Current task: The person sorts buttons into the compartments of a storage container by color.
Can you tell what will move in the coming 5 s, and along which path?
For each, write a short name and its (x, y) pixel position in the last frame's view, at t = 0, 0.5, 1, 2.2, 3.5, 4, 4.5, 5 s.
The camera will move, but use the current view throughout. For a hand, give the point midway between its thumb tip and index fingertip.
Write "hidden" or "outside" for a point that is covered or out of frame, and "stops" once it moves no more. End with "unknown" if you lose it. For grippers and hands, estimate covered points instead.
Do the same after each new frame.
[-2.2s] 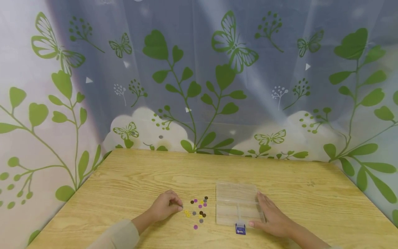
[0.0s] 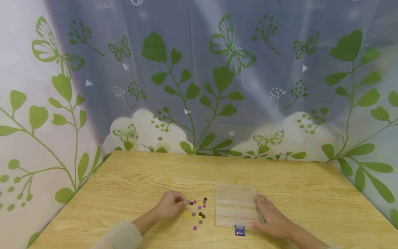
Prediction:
small gray button: (188, 203) (193, 202) (198, 201) (212, 198) (222, 206) (224, 213) stops
left hand: (189, 199) (193, 199) (198, 198) (211, 195) (221, 203) (219, 199) (217, 195) (211, 196)

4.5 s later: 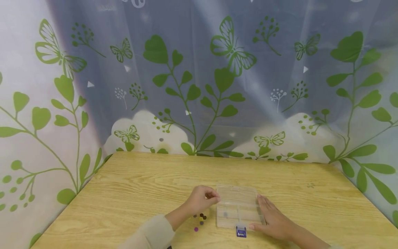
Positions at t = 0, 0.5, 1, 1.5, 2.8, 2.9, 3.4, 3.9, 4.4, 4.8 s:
left hand: (219, 196) (212, 197) (204, 203) (201, 206) (196, 210) (196, 210) (196, 211) (195, 209) stops

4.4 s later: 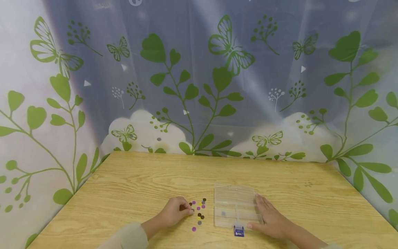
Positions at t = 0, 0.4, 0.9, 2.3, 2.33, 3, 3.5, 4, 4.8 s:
small gray button: (193, 210) (193, 209) (193, 206) (205, 203) (206, 203) (214, 203) (219, 205) (221, 205) (220, 210)
left hand: (193, 208) (193, 206) (192, 204) (205, 200) (205, 200) (213, 201) (217, 203) stops

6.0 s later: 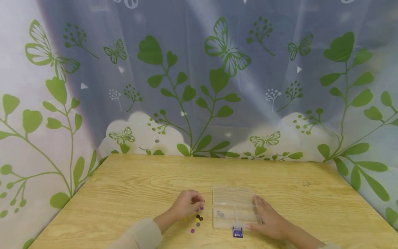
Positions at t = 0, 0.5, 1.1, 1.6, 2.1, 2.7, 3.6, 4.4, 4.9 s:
small gray button: hidden (202, 204) (202, 204) (202, 204) (202, 203) (202, 202) (202, 203) (206, 202) (213, 202)

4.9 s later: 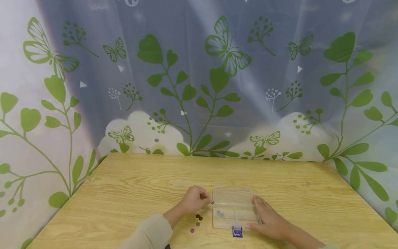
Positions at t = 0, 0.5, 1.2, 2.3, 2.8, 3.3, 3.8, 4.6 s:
small gray button: (213, 202) (218, 203) (225, 207) stops
left hand: (211, 198) (217, 199) (223, 202) (222, 201) (218, 202) (213, 202) (207, 204) (201, 214)

